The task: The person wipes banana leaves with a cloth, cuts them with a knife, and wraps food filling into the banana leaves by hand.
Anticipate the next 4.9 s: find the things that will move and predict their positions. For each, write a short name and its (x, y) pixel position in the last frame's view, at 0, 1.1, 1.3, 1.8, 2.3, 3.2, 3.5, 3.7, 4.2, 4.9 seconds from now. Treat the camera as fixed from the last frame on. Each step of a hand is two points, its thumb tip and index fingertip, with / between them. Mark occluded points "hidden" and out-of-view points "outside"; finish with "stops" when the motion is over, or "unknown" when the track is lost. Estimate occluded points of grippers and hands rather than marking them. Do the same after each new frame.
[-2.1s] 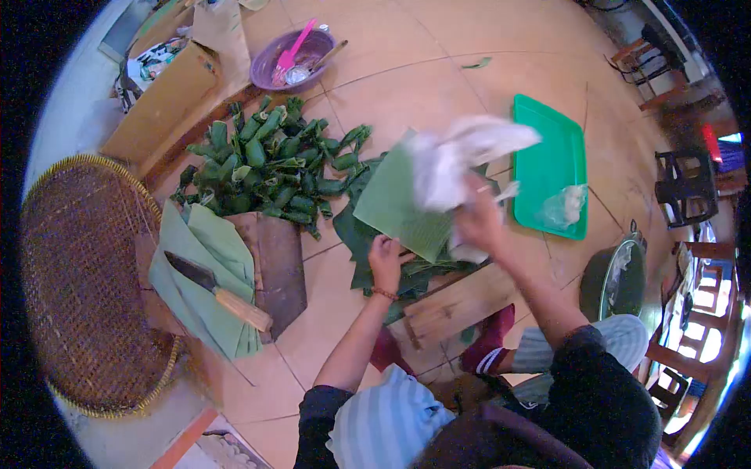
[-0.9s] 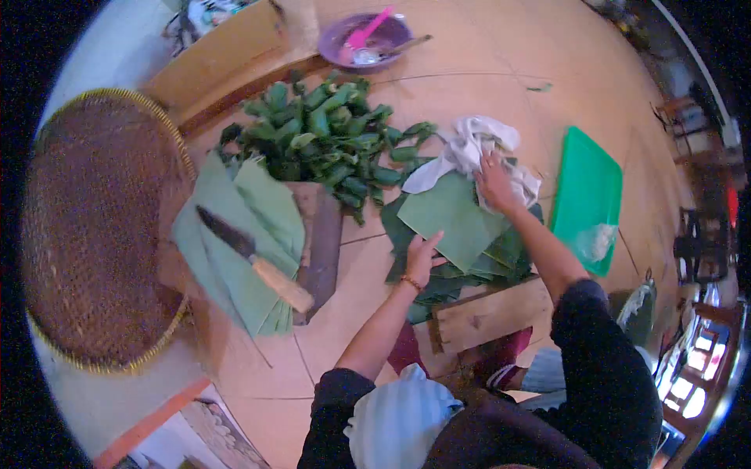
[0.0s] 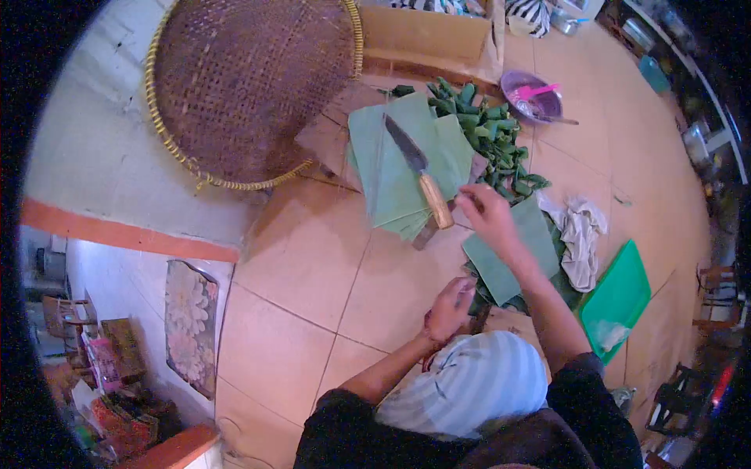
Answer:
wooden-handled knife: (420, 172) (426, 166) (432, 167) (467, 162) (487, 141) (490, 144) (503, 153) (507, 148) (460, 146) (427, 163)
small pale banana leaf: hidden hidden hidden hidden hidden hidden (398, 198) (396, 186) (295, 144) (516, 222)
wide pale banana leaf: (393, 164) (393, 164) (393, 164) (401, 155) (409, 128) (423, 147) (429, 144) (437, 144) (409, 159) (402, 162)
long thin stick: (377, 182) (377, 182) (333, 155) (316, 199) (316, 199) (316, 199) (316, 199) (316, 199) hidden hidden
left hand: (474, 294)/(472, 283) (332, 188)/(301, 166) (338, 181)/(316, 159) (372, 184)/(359, 187) (405, 143)/(411, 147) (393, 166)/(385, 161) (386, 149)/(381, 157) (378, 142)/(363, 147) (244, 148)/(238, 148) (487, 197)/(504, 187)
right hand: (461, 203)/(466, 191) (437, 198)/(445, 181) (441, 190)/(449, 179) (461, 190)/(471, 181) (477, 157)/(481, 155) (476, 179)/(496, 170) (481, 182)/(501, 175) (486, 176)/(505, 170) (464, 181)/(481, 166) (528, 258)/(527, 243)

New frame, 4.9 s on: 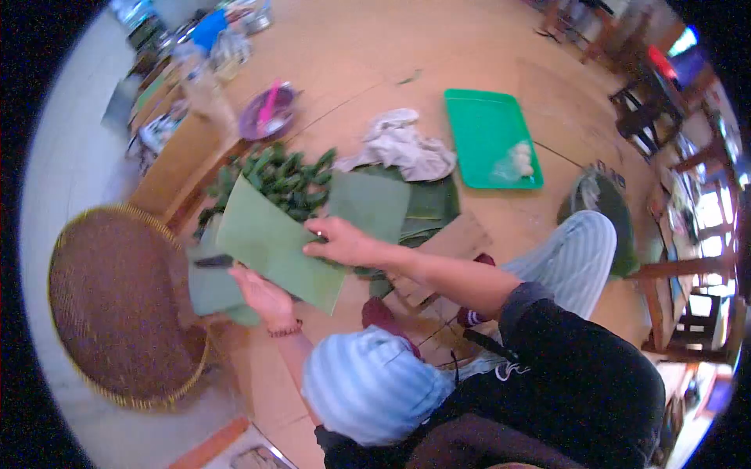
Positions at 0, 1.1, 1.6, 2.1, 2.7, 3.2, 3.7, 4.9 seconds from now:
large square banana leaf: (368, 211) (368, 211) (368, 211) (368, 211) (369, 218) (373, 185) (388, 92) (375, 260)
small pale banana leaf: (276, 246) (364, 248) (365, 219) (363, 241) (350, 271) (337, 243) (300, 155) hidden
clear plastic wrap: (513, 163) (532, 161) (448, 159) (419, 180) (497, 156) stops
pale piece of food filling: hidden hidden hidden (359, 227) (342, 263) (332, 234) (299, 139) hidden
left hand: (236, 266)/(245, 241) (333, 240)/(353, 231) (339, 215)/(357, 205) (344, 230)/(357, 219) (334, 265)/(343, 259) (325, 236)/(334, 231) (282, 143)/(297, 131) (384, 259)/(391, 242)
right hand: (304, 255)/(304, 242) (526, 174)/(522, 167) (441, 162)/(447, 158) (427, 176)/(418, 165) (399, 222)/(409, 225) (390, 169)/(385, 154) (474, 80)/(470, 50) (412, 246)/(416, 225)

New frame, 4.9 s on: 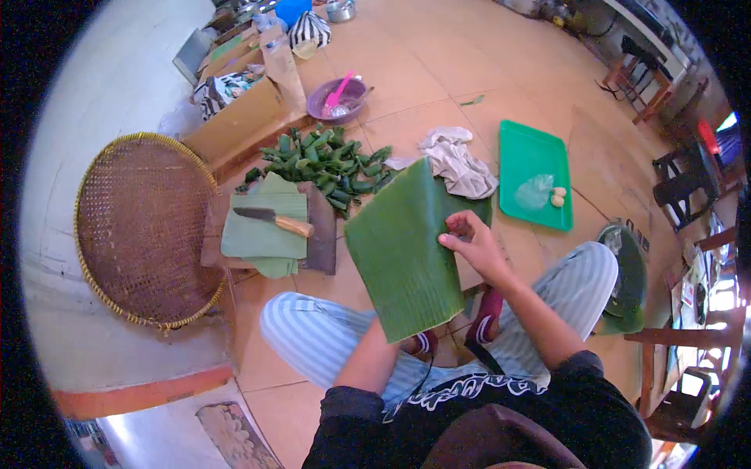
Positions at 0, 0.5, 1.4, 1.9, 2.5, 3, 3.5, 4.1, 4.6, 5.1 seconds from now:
large square banana leaf: (405, 249) (430, 254) (453, 223) (511, 212) (501, 216) (425, 215) (371, 222) (377, 244) (392, 300) (398, 270)
left hand: (416, 241)/(425, 230) (434, 246)/(441, 235) (408, 220)/(416, 212) (486, 233)/(482, 225) (484, 230)/(490, 236) (410, 222)/(423, 216) (382, 222)/(393, 217) (414, 252)/(401, 236) (405, 299)/(405, 266) (430, 271)/(415, 255)
right hand: (443, 239)/(450, 223) (450, 244)/(459, 235) (485, 226)/(489, 219) (503, 242)/(523, 228) (495, 250)/(506, 236) (456, 232)/(468, 213) (403, 275)/(401, 239) (416, 292)/(422, 274) (429, 363)/(409, 350) (425, 321)/(429, 305)

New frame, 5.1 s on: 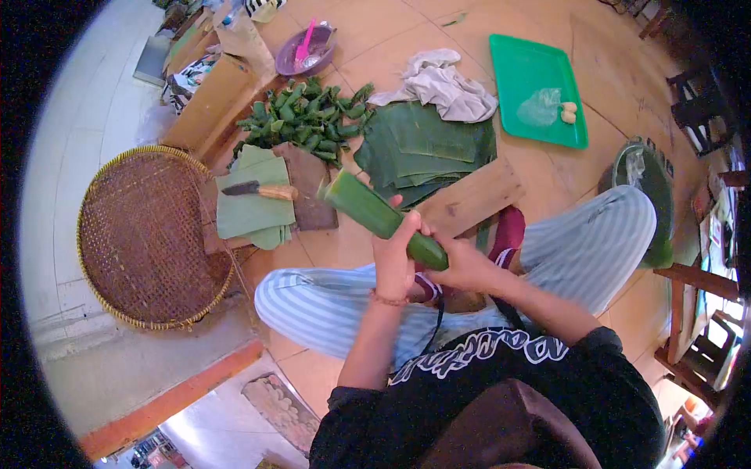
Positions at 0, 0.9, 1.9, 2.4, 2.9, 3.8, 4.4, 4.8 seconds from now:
large square banana leaf: (383, 220) (452, 246) (462, 275) (458, 278) (452, 274) (430, 271) (433, 271) (439, 271)
left hand: (416, 218)/(401, 199) (448, 236)/(446, 232) (451, 256)/(448, 241) (439, 250)/(447, 229) (433, 258)/(438, 254) (416, 245)/(417, 249) stops
right hand: (422, 273)/(426, 253) (458, 229)/(456, 228) (465, 243)/(461, 228) (457, 248)/(450, 232) (439, 249)/(439, 231) (444, 207)/(447, 204) (436, 236)/(434, 235) (438, 245)/(442, 241)

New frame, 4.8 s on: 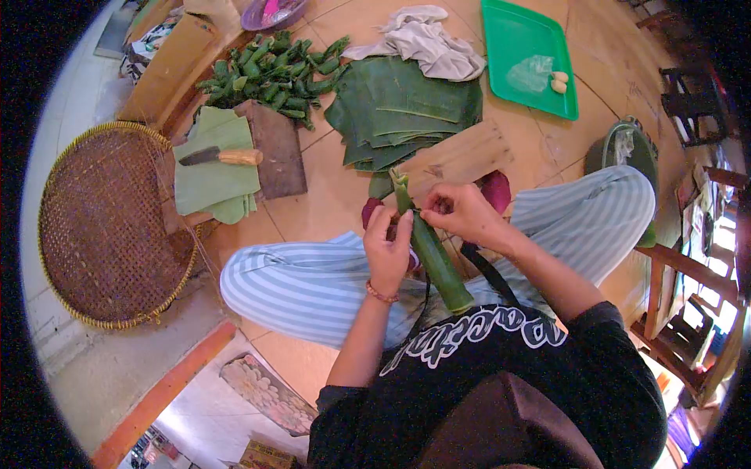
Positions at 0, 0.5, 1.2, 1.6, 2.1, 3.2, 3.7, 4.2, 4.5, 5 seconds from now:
large square banana leaf: (429, 244) (437, 250) (445, 242) (440, 242) (441, 246) (439, 193) (462, 286) (465, 300) stops
left hand: (408, 215)/(402, 216) (416, 222)/(413, 215) (430, 212)/(427, 208) (424, 203)/(425, 207) (427, 211)/(426, 201) (438, 192)/(433, 178) (458, 274)/(454, 262) (454, 290)/(456, 276) (447, 286)/(453, 279) (446, 280)/(449, 258)
right hand: (428, 214)/(432, 209) (428, 215)/(432, 209) (443, 208)/(441, 197) (443, 214)/(438, 204) (441, 216)/(437, 208) (450, 188)/(445, 176) (469, 275)/(465, 267) (478, 273)/(467, 270) (465, 271)/(460, 265) (476, 283)/(469, 268)

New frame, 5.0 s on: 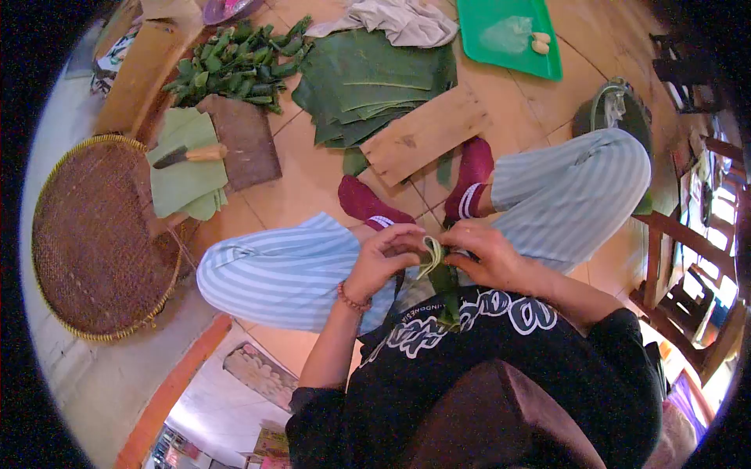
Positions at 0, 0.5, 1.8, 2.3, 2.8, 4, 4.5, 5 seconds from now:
large square banana leaf: (441, 276) (447, 286) (363, 203) (364, 202) (372, 210) (389, 216) (392, 221) (399, 219)
left hand: (419, 258)/(421, 234) (438, 246)/(442, 237) (354, 198)/(351, 195) (355, 196)/(353, 192) (358, 200)/(352, 196) (366, 202)/(360, 189) (367, 206)/(364, 190) (388, 223)/(383, 216)
right hand: (450, 260)/(440, 245) (452, 257)/(448, 254) (401, 142)/(403, 138) (391, 160)/(386, 156) (379, 196)/(380, 189) (384, 199)/(384, 192) (381, 198)/(375, 185) (410, 215)/(409, 208)

